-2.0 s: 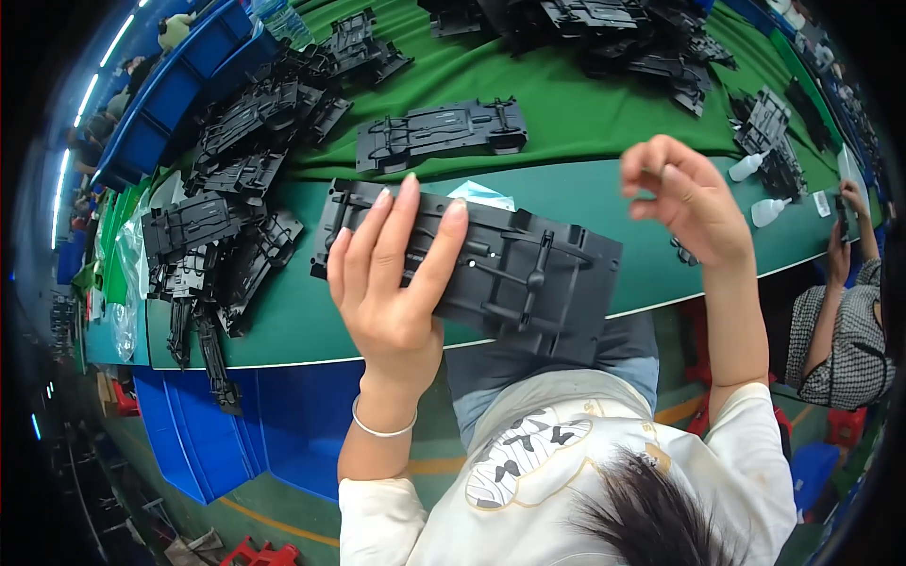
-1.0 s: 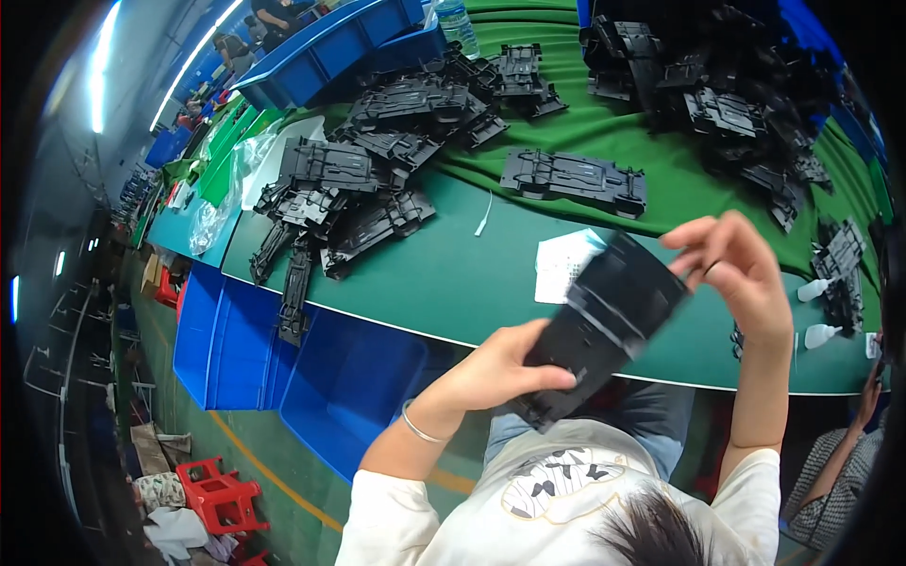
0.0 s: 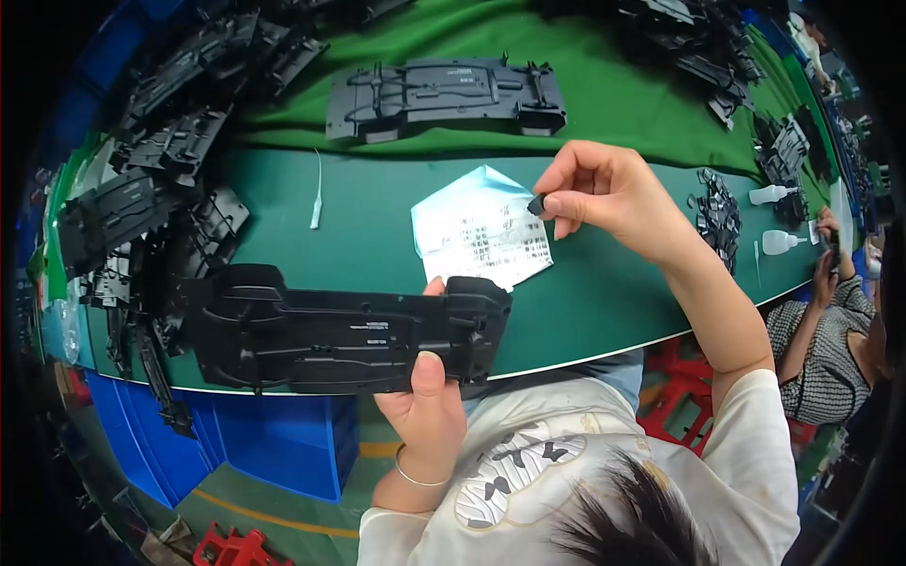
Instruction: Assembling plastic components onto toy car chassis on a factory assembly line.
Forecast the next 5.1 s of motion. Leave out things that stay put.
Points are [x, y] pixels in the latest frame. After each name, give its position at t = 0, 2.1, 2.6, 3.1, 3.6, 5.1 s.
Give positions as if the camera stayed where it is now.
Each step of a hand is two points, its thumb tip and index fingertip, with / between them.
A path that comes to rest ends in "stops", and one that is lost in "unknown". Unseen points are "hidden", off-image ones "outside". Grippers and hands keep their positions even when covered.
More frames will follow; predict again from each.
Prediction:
black toy car chassis: [351, 337] [437, 305] [433, 310] [415, 318] [419, 316] [447, 373]
small black plastic clip: [537, 205] [583, 278] [576, 278] [547, 309] [545, 312] [559, 308]
left hand: [431, 359]/[391, 295] [493, 363]/[476, 292] [482, 361]/[460, 302] [494, 370]/[480, 320] [505, 372]/[498, 333] [541, 370]/[541, 339]
right hand: [549, 202]/[546, 192] [595, 272]/[593, 265] [589, 286]/[585, 263] [562, 328]/[568, 316] [563, 328]/[567, 317] [566, 310]/[579, 317]

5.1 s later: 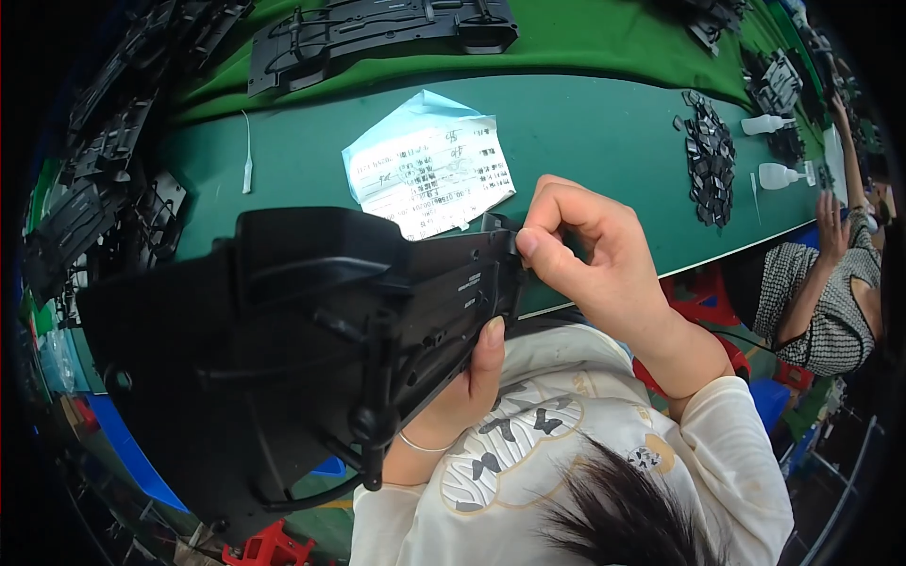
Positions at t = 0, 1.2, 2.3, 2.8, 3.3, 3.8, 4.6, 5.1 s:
black toy car chassis: [382, 333] [360, 290] [351, 289] [353, 289] [349, 283] [351, 284] [357, 290] [361, 295]
small black plastic clip: [514, 243] [494, 281] [497, 283] [501, 281] [491, 231] [495, 224] stops
small black plastic clip: hidden [488, 173] [446, 168] [452, 172] [484, 353] [488, 336] [491, 334] hidden
left hand: [497, 321]/[494, 282] [432, 343]/[388, 286] [441, 353]/[406, 310] [449, 352]/[413, 309] [411, 354]/[422, 271] [423, 336]/[428, 277] [438, 339]/[433, 287] [440, 335]/[431, 283]
right hand: [523, 245]/[541, 254] [502, 178]/[496, 168] [466, 166]/[457, 150] [471, 166]/[460, 155] [511, 370]/[498, 351] [499, 347]/[496, 336] [501, 351]/[497, 321] [496, 331]/[513, 336]

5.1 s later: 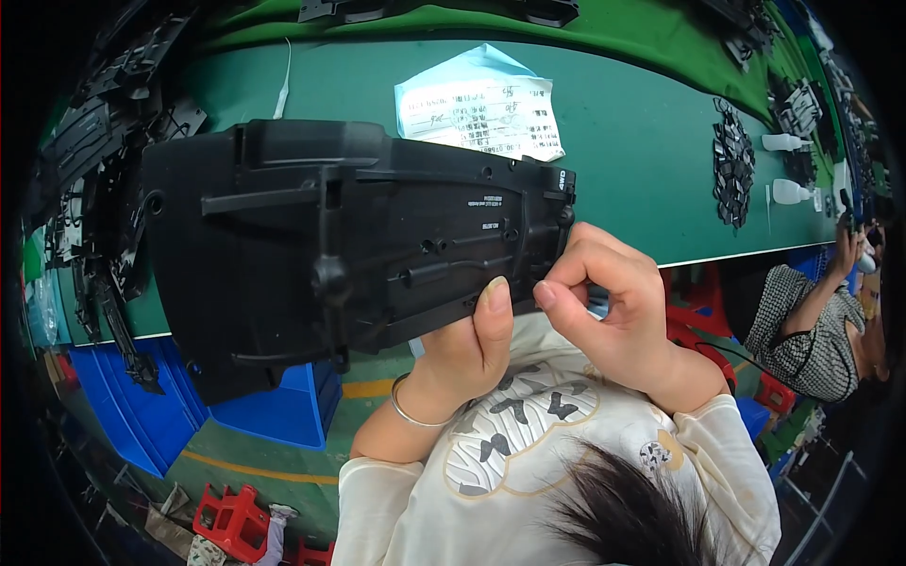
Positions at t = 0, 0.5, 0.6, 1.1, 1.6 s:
black toy car chassis: [405, 241] [403, 247] [401, 245] [389, 246] [432, 203]
small black plastic clip: [562, 180] [559, 182] [557, 180] [560, 166] [603, 145]
small black plastic clip: hidden hidden hidden [547, 289] [613, 280]
left hand: [489, 290]/[483, 235] [491, 296]/[484, 237] [491, 291]/[486, 233] [492, 287]/[490, 230] [591, 326]/[579, 262]
right hand: [542, 293]/[560, 299] [537, 297]/[561, 304] [535, 297]/[560, 304] [612, 210]/[593, 201] [618, 199]/[592, 216]

